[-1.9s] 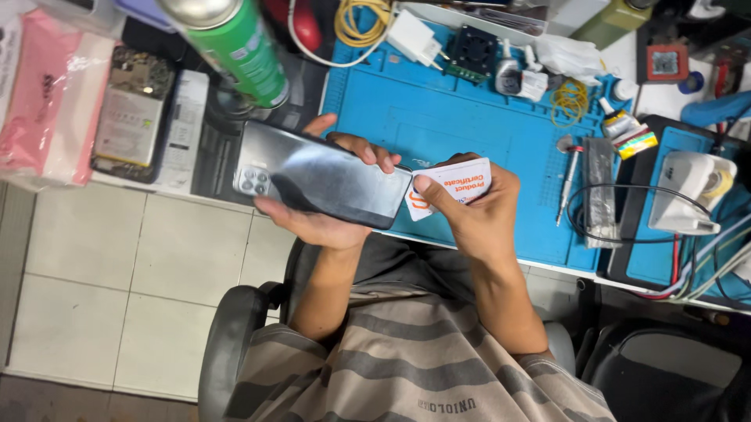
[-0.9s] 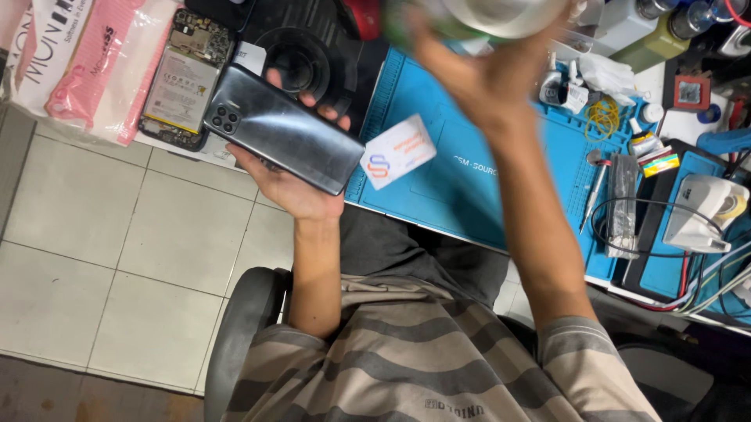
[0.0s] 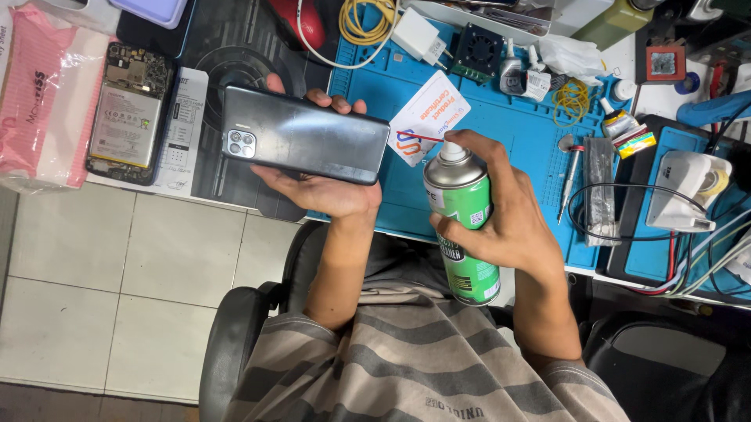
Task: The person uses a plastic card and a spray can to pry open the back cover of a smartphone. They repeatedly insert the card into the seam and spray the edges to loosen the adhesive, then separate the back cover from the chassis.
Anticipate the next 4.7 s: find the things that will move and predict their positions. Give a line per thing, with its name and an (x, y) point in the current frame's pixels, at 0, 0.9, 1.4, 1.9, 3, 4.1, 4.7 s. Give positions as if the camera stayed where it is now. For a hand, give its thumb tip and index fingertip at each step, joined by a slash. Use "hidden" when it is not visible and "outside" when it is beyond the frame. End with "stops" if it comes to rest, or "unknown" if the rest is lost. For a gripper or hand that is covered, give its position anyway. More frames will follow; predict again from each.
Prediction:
dark grey smartphone: (305, 136) (161, 231) (280, 208) (420, 169) (442, 174) (460, 189) (462, 200)
white plastic card: (427, 117) (279, 178) (402, 213) (505, 223) (505, 233) (504, 245) (512, 232)
green spray can: (462, 223) (294, 66) (270, 55) stops
left hand: (246, 165)/(271, 79) (106, 268)/(109, 185) (218, 224)/(266, 154) (366, 161)/(441, 134) (396, 153)/(423, 107) (419, 150)/(464, 134) (425, 154)/(470, 146)
right hand: (439, 218)/(458, 138) (276, 68)/outside (427, 84)/(397, 53) (485, 211)/(474, 217) (487, 220)/(472, 231) (484, 230)/(471, 234) (490, 220)/(478, 207)

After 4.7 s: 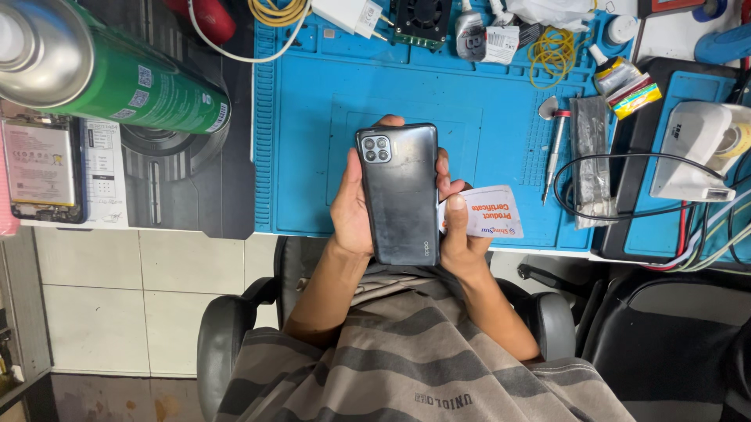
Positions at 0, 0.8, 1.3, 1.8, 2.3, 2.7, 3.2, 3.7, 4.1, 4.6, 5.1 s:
dark grey smartphone: (400, 195) (404, 198) (367, 160) (377, 162) (456, 175) (437, 144) (439, 148) (445, 169) (446, 177) (443, 193) (438, 203)
white plastic card: (481, 212) (484, 205) (476, 223) (481, 208) (598, 147) (555, 157) (536, 150) (517, 186) (525, 192) (518, 217) (507, 212)
left hand: (350, 147)/(402, 129) (355, 152)/(407, 131) (298, 144)/(329, 104) (301, 186)/(302, 130) (416, 208)/(402, 134) (459, 189)/(407, 94) (469, 180)/(434, 129) (461, 187)/(439, 170) (462, 210)/(452, 186) (443, 218)/(446, 209) (453, 229)/(443, 212)
right hand: (454, 201)/(442, 187) (459, 192)/(445, 191) (449, 215)/(431, 225) (435, 215)/(429, 204) (527, 151)/(540, 136) (499, 157)/(482, 160) (499, 151)/(489, 152) (478, 175)/(487, 174) (485, 173)/(491, 176) (482, 197)/(489, 191) (481, 196)/(479, 191)

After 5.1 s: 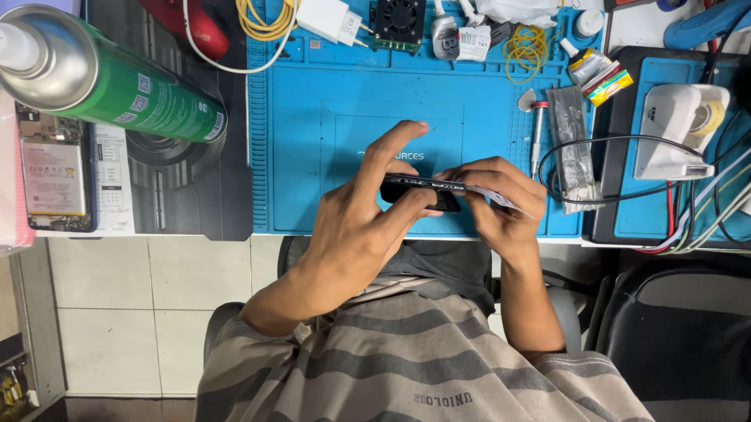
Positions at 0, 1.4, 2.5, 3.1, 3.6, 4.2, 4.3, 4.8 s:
dark grey smartphone: (424, 190) (425, 198) (428, 205) (429, 197) (427, 203) (427, 220) stops
white plastic card: (493, 197) (480, 201) (478, 196) (479, 195) (474, 195) (477, 206) stops
left hand: (437, 211)/(425, 194) (415, 220)/(426, 198) (413, 227)/(425, 207) (410, 212)/(426, 196) (402, 218)/(426, 203) (417, 228)/(422, 206) stops
right hand: (468, 184)/(463, 178) (456, 190)/(448, 184) (451, 193)/(447, 193) (448, 186)/(447, 186) (449, 188)/(446, 189) (449, 196)/(444, 193) stops

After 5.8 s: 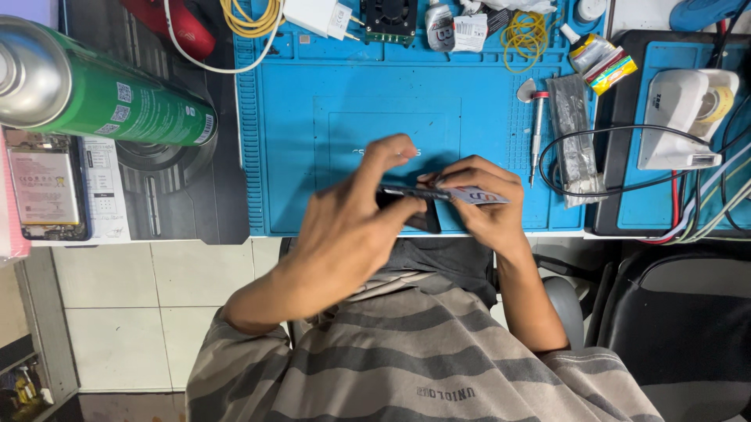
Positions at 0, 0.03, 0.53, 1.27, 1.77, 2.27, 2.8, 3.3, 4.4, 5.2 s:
dark grey smartphone: (411, 199) (406, 196) (337, 157) (162, 241) (221, 186) (315, 145) (315, 138) (315, 139) (165, 259) (249, 206)
white plastic card: (472, 195) (472, 192) (437, 145) (179, 180) (272, 133) (390, 107) (391, 101) (389, 102) (217, 208) (354, 191)
green spray can: (101, 91) (101, 91) (101, 91) (126, 98) (405, 180) (457, 244) (469, 225) (462, 222) (133, 113) (127, 98)
left hand: (400, 217)/(415, 204) (403, 214)/(413, 201) (337, 161)/(254, 83) (111, 279)/(106, 218) (156, 206)/(178, 142) (246, 147)/(293, 89) (249, 143)/(297, 85) (250, 141)/(297, 86) (107, 290)/(109, 238) (164, 213)/(191, 136)
right hand: (445, 190)/(442, 184) (443, 189)/(442, 181) (405, 189)/(418, 161) (134, 105)/(118, 11) (416, 180)/(460, 60) (446, 242)/(450, 155) (458, 230)/(461, 138) (452, 227)/(455, 137) (144, 118)/(134, 24) (173, 130)/(139, 25)

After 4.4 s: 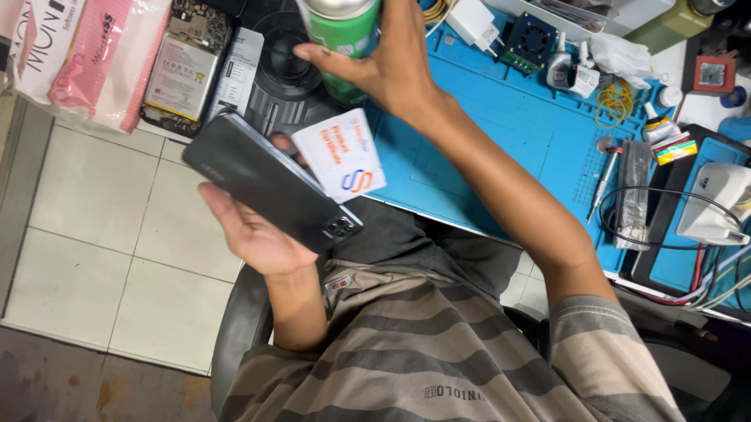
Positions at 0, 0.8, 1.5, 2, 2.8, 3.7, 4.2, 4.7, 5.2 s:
dark grey smartphone: (272, 183) (401, 158) (497, 170) (506, 176) (502, 168) (485, 174) stops
white plastic card: (339, 155) (498, 176) (548, 194) (550, 204) (545, 221) (563, 241) (564, 244) (560, 244) (552, 244)
green spray can: (344, 45) (342, 32) (354, 32) stops
left hand: (202, 192)/(243, 143) (335, 136)/(386, 82) (470, 124)/(513, 104) (479, 131)/(521, 114) (467, 130)/(508, 105) (434, 162)/(455, 121) (432, 171)/(456, 127) (429, 171)/(467, 134) (429, 167)/(473, 133)
right hand: (308, 55)/outside (320, 76)/outside (523, 211)/(518, 206) (519, 219)/(512, 223) (517, 235)/(508, 229) (534, 228)/(513, 232) (534, 228)/(513, 239) (530, 229)/(512, 239) (522, 232)/(507, 238)

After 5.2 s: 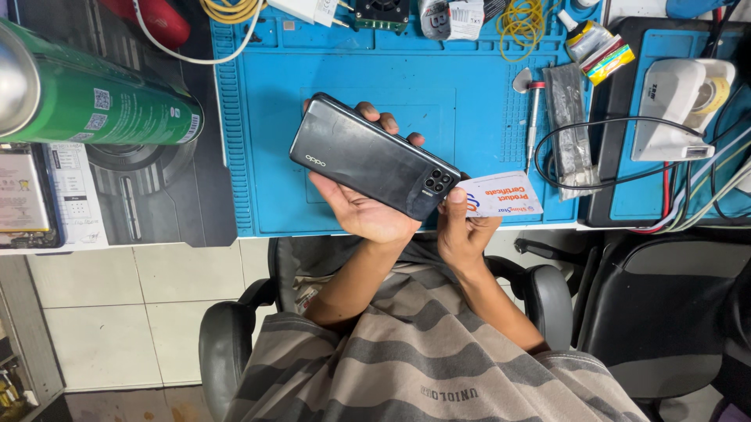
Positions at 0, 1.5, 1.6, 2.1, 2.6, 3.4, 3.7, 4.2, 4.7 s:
dark grey smartphone: (374, 157) (385, 162) (383, 161) (382, 170) (382, 162) (378, 167) (376, 165) stops
white plastic card: (496, 195) (491, 248) (491, 243) (501, 221) (506, 230) (492, 233) (497, 223) (493, 230) (481, 225)
left hand: (305, 174)/(338, 116) (425, 175)/(320, 95) (424, 178)/(316, 99) (421, 188)/(318, 108) (416, 177)/(327, 112) (413, 183)/(320, 115) (411, 179)/(312, 113) (412, 180)/(315, 112) (407, 178)/(321, 114)
right hand: (459, 192)/(447, 202) (445, 190)/(460, 200) (447, 188)/(460, 197) (465, 198)/(465, 198) (465, 205)/(471, 192) (455, 180)/(464, 189) (467, 180)/(474, 185) (465, 204)/(474, 193) (450, 189)/(464, 184)

